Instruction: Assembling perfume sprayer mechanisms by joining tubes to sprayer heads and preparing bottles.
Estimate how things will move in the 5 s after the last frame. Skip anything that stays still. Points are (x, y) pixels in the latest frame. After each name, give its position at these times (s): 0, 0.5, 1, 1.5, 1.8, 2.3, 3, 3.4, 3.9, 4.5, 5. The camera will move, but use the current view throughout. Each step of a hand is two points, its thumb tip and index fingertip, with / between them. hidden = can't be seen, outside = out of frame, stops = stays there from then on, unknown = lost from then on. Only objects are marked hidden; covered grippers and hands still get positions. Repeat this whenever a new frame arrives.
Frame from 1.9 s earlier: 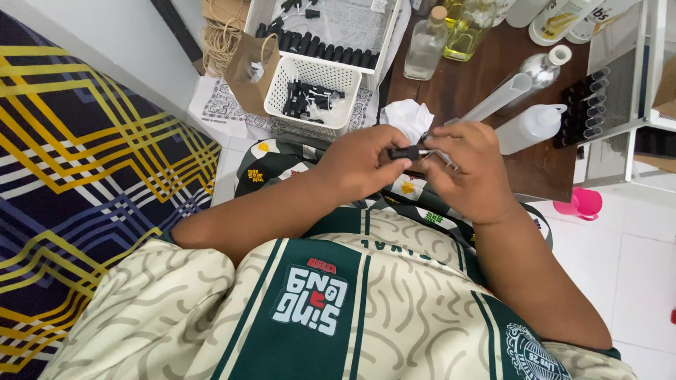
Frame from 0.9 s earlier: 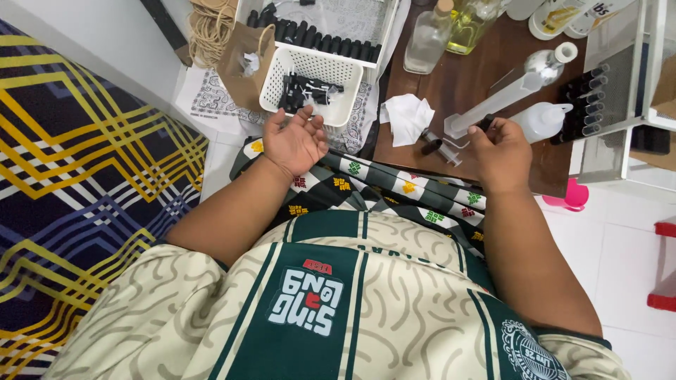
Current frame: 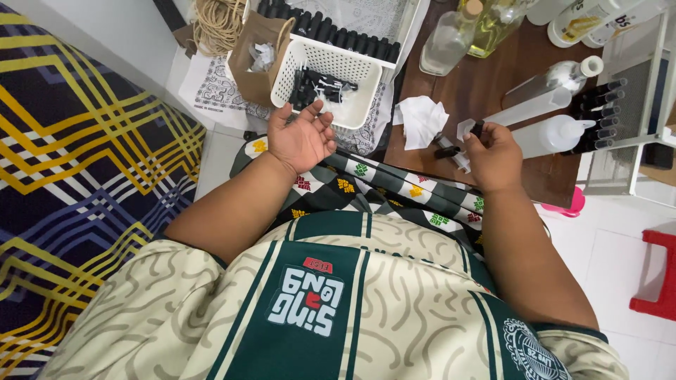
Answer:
black sprayer head with dip tube: (476, 130) (464, 132) (456, 135) (453, 137) (463, 136) (527, 173) (495, 197) (474, 212) (487, 221) (479, 218) (473, 211)
slim black perfume bottle: (446, 152) (446, 152) (443, 147) (442, 148) (448, 145) (480, 177) (461, 202) (455, 209) (460, 212) (447, 208) (444, 208)
left hand: (285, 106)/(319, 105) (285, 106)/(320, 104) (290, 102)/(328, 101) (296, 100)/(333, 99) (352, 106)/(371, 108) (466, 190)/(462, 152) (452, 205)/(457, 190) (448, 200)/(458, 189) (444, 196)/(454, 184) (443, 209)/(445, 182) (451, 215)/(452, 184)
right hand: (467, 134)/(478, 130) (453, 138)/(457, 132) (448, 139)/(451, 132) (445, 140)/(452, 132) (443, 139)/(455, 132) (505, 182)/(521, 162) (476, 213)/(485, 189) (454, 226)/(458, 204) (453, 224)/(463, 208) (460, 220)/(464, 208) (452, 224)/(457, 197)

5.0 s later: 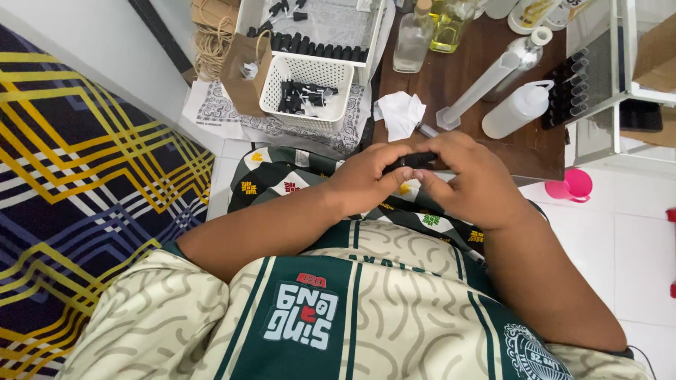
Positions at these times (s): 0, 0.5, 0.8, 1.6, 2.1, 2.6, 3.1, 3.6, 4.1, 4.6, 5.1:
black sprayer head with dip tube: (431, 158) (440, 172) (444, 172) (453, 170) (464, 193) (459, 156) (485, 116) (508, 123) (511, 130) (509, 129) (515, 129)
slim black perfume bottle: (407, 161) (413, 174) (414, 173) (423, 173) (439, 192) (423, 167) (451, 136) (478, 145) (485, 145) stops
left hand: (415, 168)/(416, 145) (420, 185)/(419, 159) (422, 185)/(420, 158) (426, 185)/(431, 152) (434, 209)/(417, 224) (435, 177)/(433, 163) (411, 138)/(418, 140) (309, 121)/(303, 115) (299, 121)/(286, 111) (295, 121)/(283, 112) (292, 120)/(284, 111)
right hand: (415, 174)/(414, 147) (430, 170)/(444, 168) (426, 176)/(431, 161) (427, 172)/(441, 163) (412, 203)/(388, 170) (414, 152)/(405, 166) (467, 122)/(464, 114) (531, 111)/(485, 132) (522, 117)/(500, 130) (521, 116)/(497, 130) (525, 120)/(500, 132)

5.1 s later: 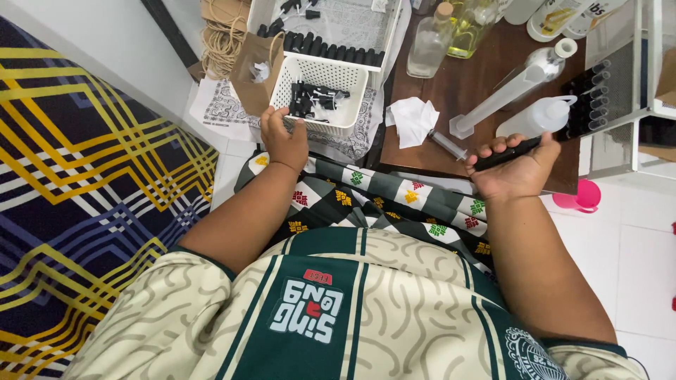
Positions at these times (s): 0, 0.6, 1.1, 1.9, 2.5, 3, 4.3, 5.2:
black sprayer head with dip tube: (531, 142) (509, 153) (503, 146) (508, 143) (507, 136) (510, 148) (471, 147) hidden
slim black perfume bottle: (500, 157) (486, 164) (483, 158) (490, 156) (488, 152) (492, 164) (461, 167) (406, 179)
left hand: (299, 122)/(290, 112) (293, 118)/(287, 111) (299, 112)/(295, 109) (340, 96)/(329, 102) (323, 61)/(323, 72) (326, 97)/(325, 96) (337, 71)/(335, 66) (410, 178)/(405, 168)
right hand: (543, 134)/(516, 146) (515, 145)/(500, 155) (513, 133)/(494, 147) (517, 130)/(499, 147) (518, 135)/(493, 140) (522, 144)/(496, 149) (479, 145)/(456, 150) (407, 166)/(388, 170)

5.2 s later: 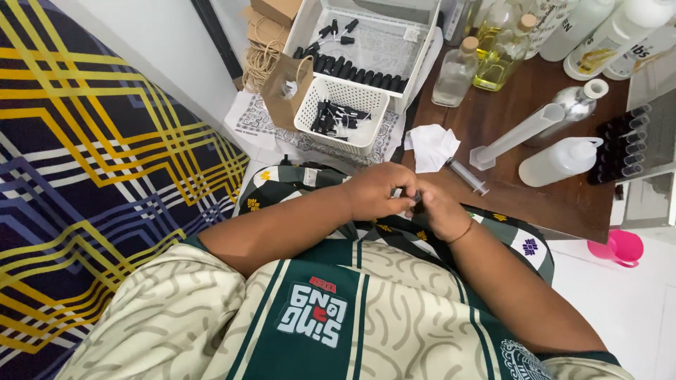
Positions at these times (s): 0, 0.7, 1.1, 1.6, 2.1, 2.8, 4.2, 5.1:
slim black perfume bottle: (416, 205) (558, 190) (587, 176) (553, 162) (602, 157) hidden outside (451, 168)
small clear cap: (414, 196) (585, 171) (593, 164) (557, 156) (637, 140) hidden outside (464, 151)
white plastic squeeze bottle: (558, 161) (558, 161) (555, 159) (531, 150) stops
left hand: (415, 204)/(411, 194) (316, 141)/(345, 143) (320, 136)/(356, 143) (318, 133)/(353, 140) (318, 122)/(355, 132) (326, 120)/(363, 132) (322, 125)/(358, 134) (331, 149)/(346, 154)
right hand: (417, 192)/(400, 194) (562, 180)/(574, 169) (555, 163)/(625, 150) (528, 151)/(569, 135) (614, 148)/(630, 143) (598, 110)/(615, 120) outside (445, 163)/(453, 152)

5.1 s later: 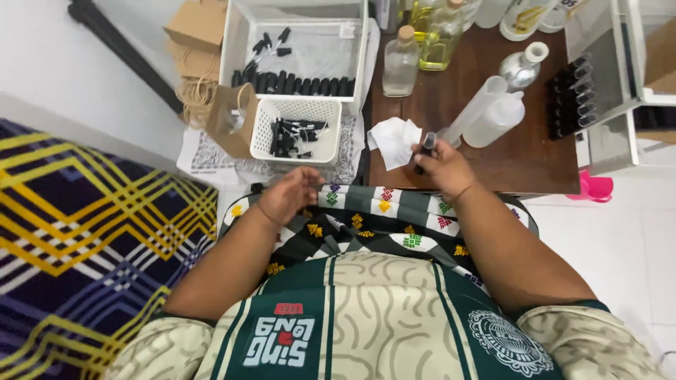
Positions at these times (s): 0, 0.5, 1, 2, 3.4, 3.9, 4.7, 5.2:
slim black perfume bottle: (423, 160) (428, 163) (433, 167) (433, 165) (433, 167) (432, 164) (370, 187) (347, 173)
small clear cap: (430, 140) (424, 155) (431, 165) (431, 160) (435, 162) (433, 158) (382, 159) (350, 155)
left hand: (298, 172)/(316, 172) (224, 128)/(218, 125) (233, 118)/(239, 110) (250, 148)/(243, 136) (249, 124)/(239, 120) (248, 102)/(233, 106) (342, 181)/(352, 166) (353, 185)/(352, 175)
right hand: (415, 157)/(420, 144) (416, 171)/(419, 155) (421, 177)/(425, 159) (422, 173)/(423, 161) (422, 173)/(423, 163) (420, 171)/(422, 161) (365, 182)/(370, 171) (348, 172)/(350, 165)

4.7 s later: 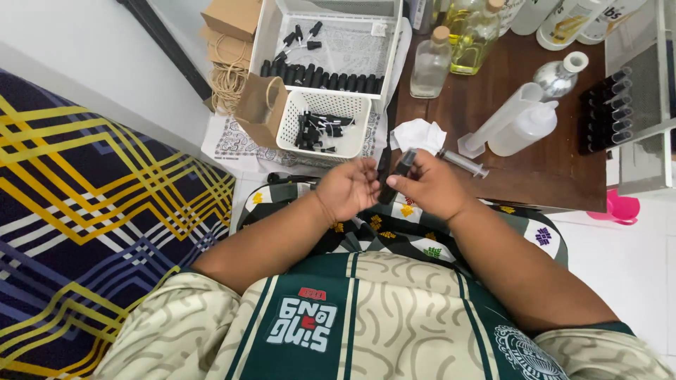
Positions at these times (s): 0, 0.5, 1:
slim black perfume bottle: (393, 186) (370, 170) (342, 166)
small clear cap: (408, 158) (374, 152) (344, 137)
left hand: (363, 178)/(375, 164) (375, 182)/(375, 173) (344, 153)/(357, 158)
right hand: (388, 180)/(395, 170) (370, 170)/(373, 163) (404, 148)/(415, 127)

